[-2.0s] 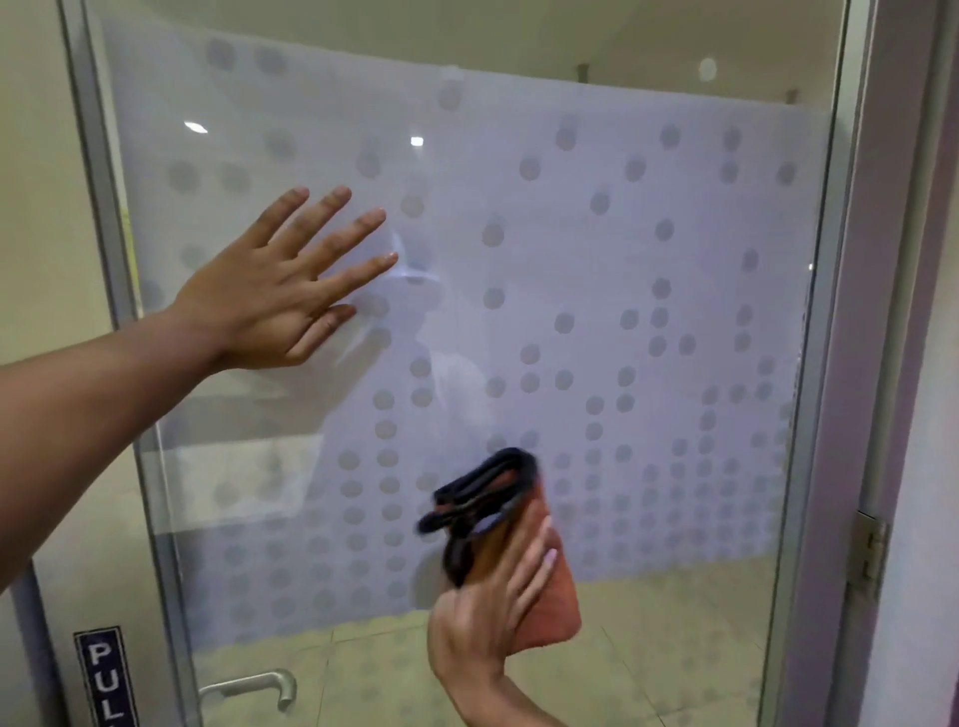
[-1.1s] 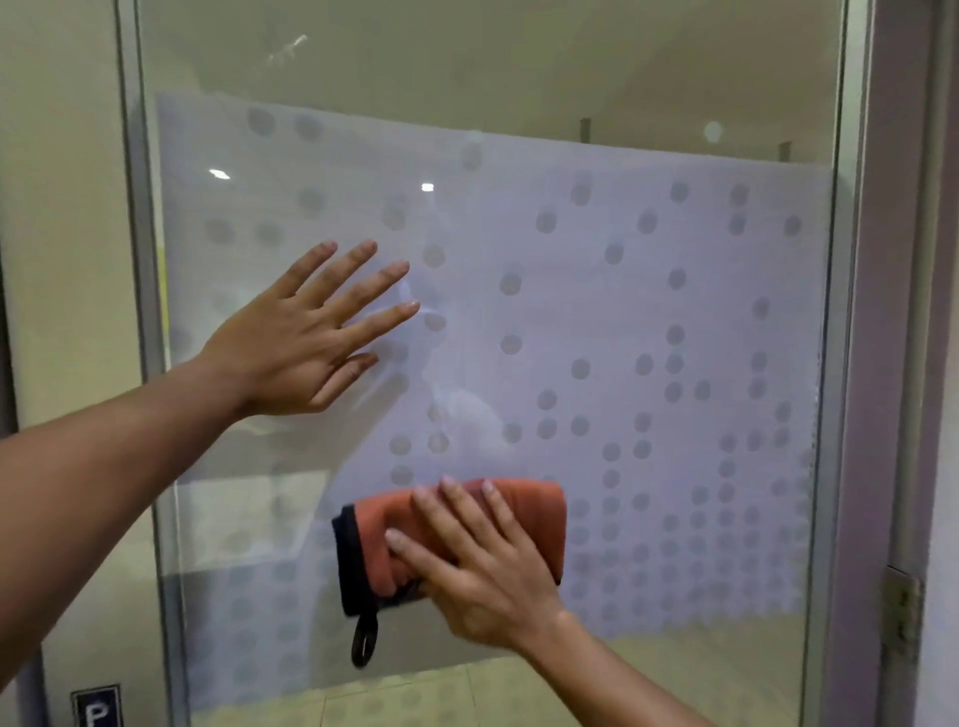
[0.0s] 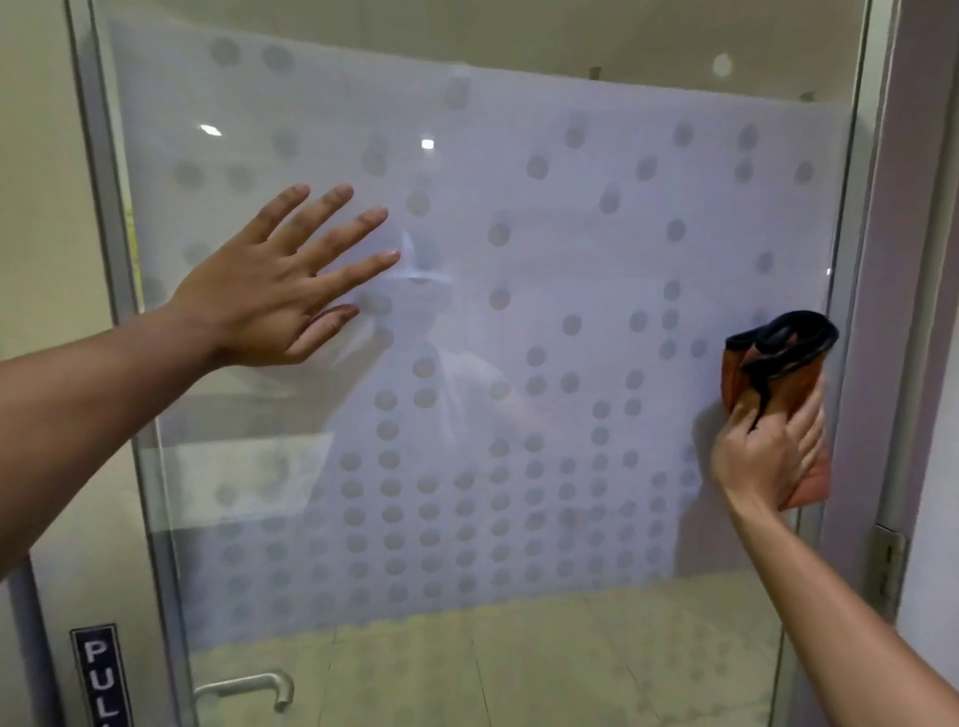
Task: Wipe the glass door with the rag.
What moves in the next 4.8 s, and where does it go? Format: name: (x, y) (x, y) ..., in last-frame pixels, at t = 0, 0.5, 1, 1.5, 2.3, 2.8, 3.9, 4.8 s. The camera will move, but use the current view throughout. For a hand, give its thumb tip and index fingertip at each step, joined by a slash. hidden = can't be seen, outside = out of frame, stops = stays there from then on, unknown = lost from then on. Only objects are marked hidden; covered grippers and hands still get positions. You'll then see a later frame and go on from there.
orange rag with black trim: (779, 402) (765, 605) (633, 652) (390, 696) (415, 487) (435, 446) (458, 568) (678, 296)
right hand: (751, 394)/(774, 387) (715, 571)/(772, 596) (571, 619)/(610, 610) outside/(343, 705) (374, 475)/(381, 412) (378, 465)/(392, 385) (430, 576)/(393, 547) (638, 299)/(675, 250)

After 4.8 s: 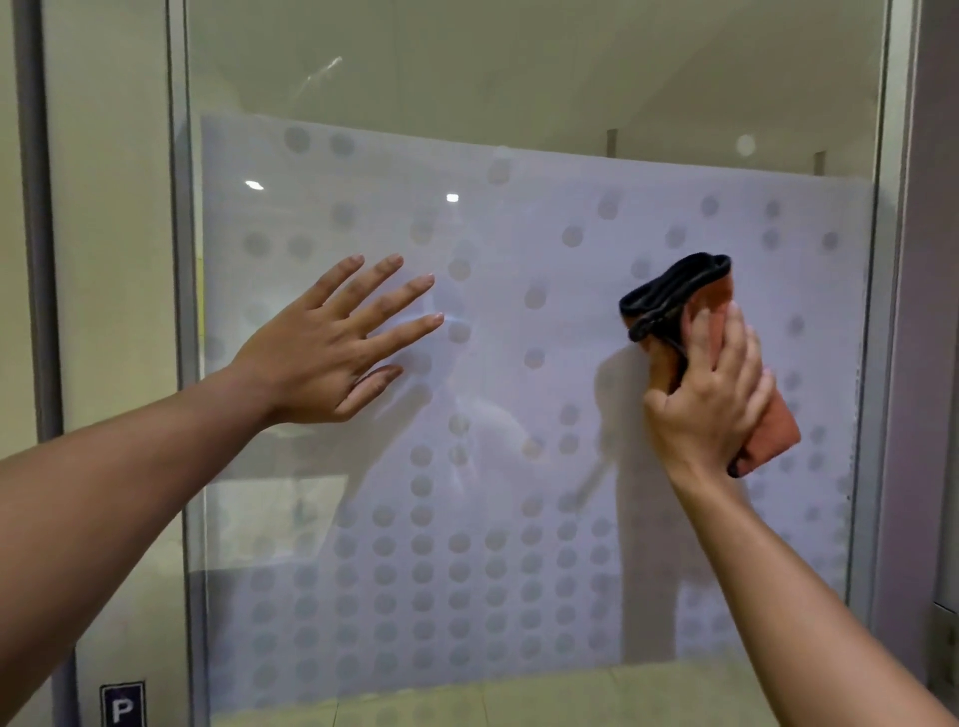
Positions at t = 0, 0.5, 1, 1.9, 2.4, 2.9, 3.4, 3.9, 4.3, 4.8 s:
orange rag with black trim: (710, 360) (860, 455) (804, 423) (391, 534) outside outside (738, 657) (814, 417) (646, 281) (523, 318)
left hand: (395, 359)/(431, 305) (394, 361)/(430, 305) (392, 360)/(429, 304) (397, 354)/(435, 302) (395, 357)/(434, 306) (398, 367)/(436, 312) (401, 376)/(446, 323) (397, 360)/(433, 305) (395, 356)/(431, 301) (389, 367)/(402, 290)
right hand: (669, 361)/(706, 315) (828, 422)/(863, 439) (765, 376)/(806, 394) (345, 572)/(329, 507) outside outside (723, 679)/(708, 589) (764, 398)/(823, 368) (596, 325)/(634, 229) (479, 343)/(487, 263)

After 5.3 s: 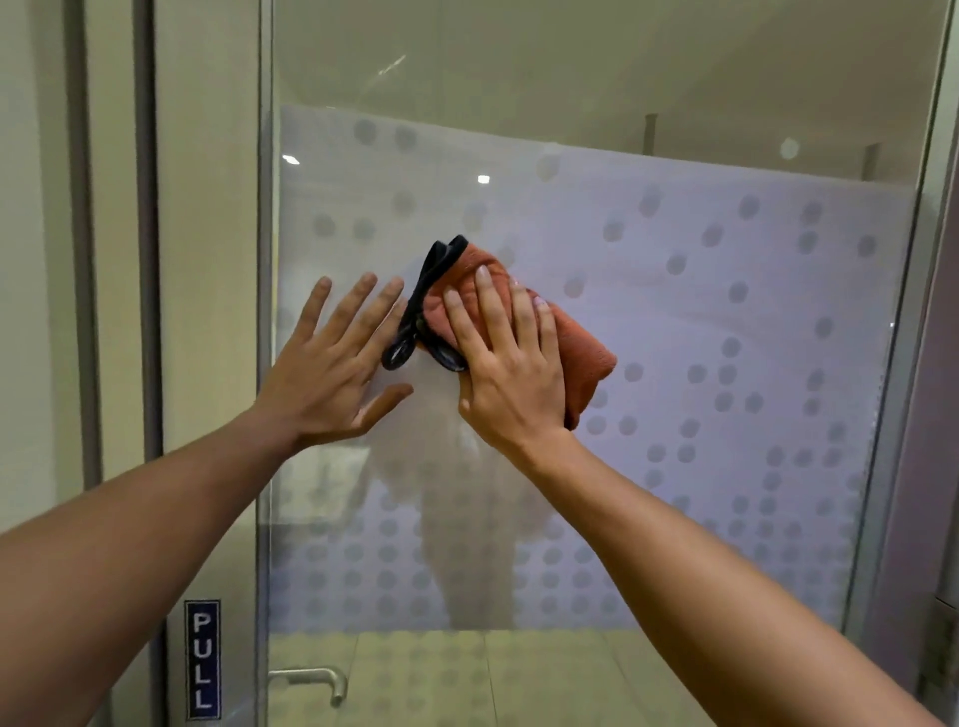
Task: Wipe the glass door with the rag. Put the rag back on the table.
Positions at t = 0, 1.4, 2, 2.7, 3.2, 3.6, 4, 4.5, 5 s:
orange rag with black trim: (509, 333) outside outside outside hidden hidden hidden hidden hidden
left hand: (410, 382)/(401, 294) (316, 553)/(362, 440) outside/(351, 707) outside unknown
right hand: (473, 358)/(459, 291) outside/(462, 720) outside outside unknown

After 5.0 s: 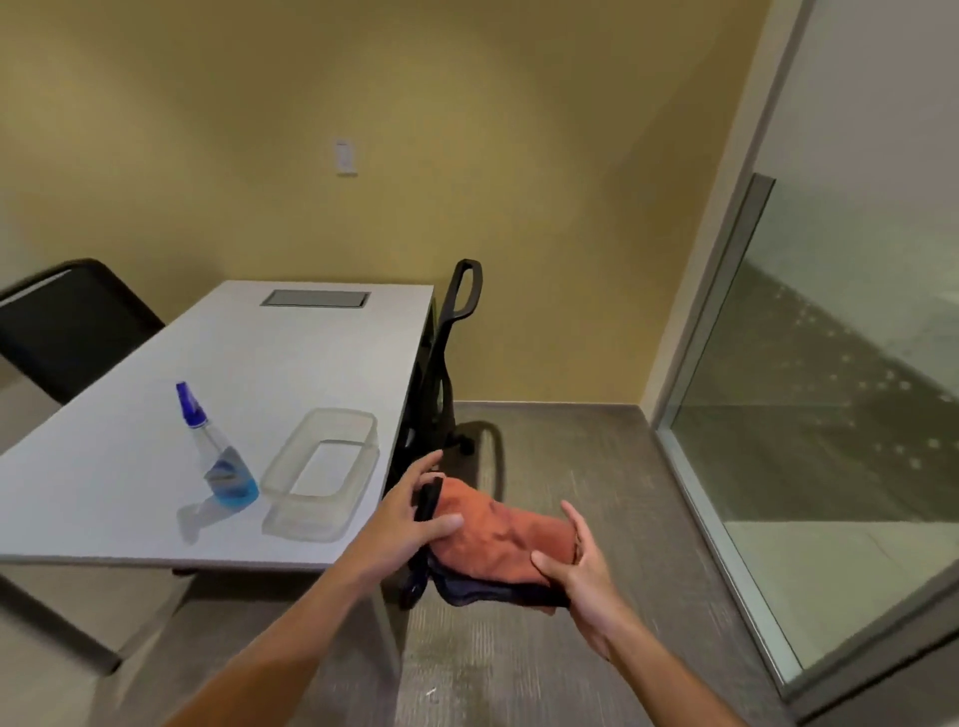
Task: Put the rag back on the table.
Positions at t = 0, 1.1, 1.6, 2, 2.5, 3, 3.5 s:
orange rag with black trim: (499, 547) (311, 458) (316, 412) (326, 403) (316, 406) (319, 413) (331, 432)
left hand: (464, 519)/(449, 454) (298, 447)/(302, 415) (292, 416)/(312, 398) unknown
right hand: (525, 561)/(558, 500) (348, 466)/(354, 437) (348, 427)/(355, 406) (346, 424)/(349, 404) (337, 431)/(337, 415) (343, 446)/(353, 408) (325, 473)/(336, 441)

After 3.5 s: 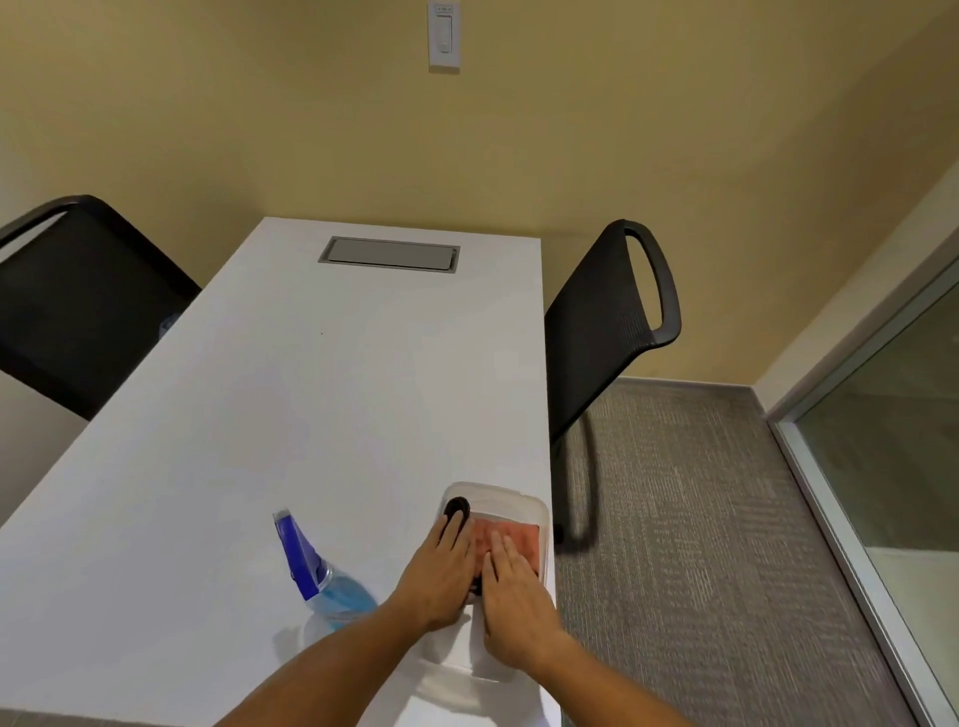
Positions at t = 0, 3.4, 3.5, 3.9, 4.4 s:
orange rag with black trim: (496, 547) (455, 574) stops
clear spray bottle with blue nozzle: (327, 585) (373, 540) (395, 512) (472, 472) (510, 540)
right hand: (487, 606)/(492, 545) (338, 550)/(354, 520) (364, 519)/(383, 489) (447, 482)/(462, 458) (489, 547)/(501, 532)

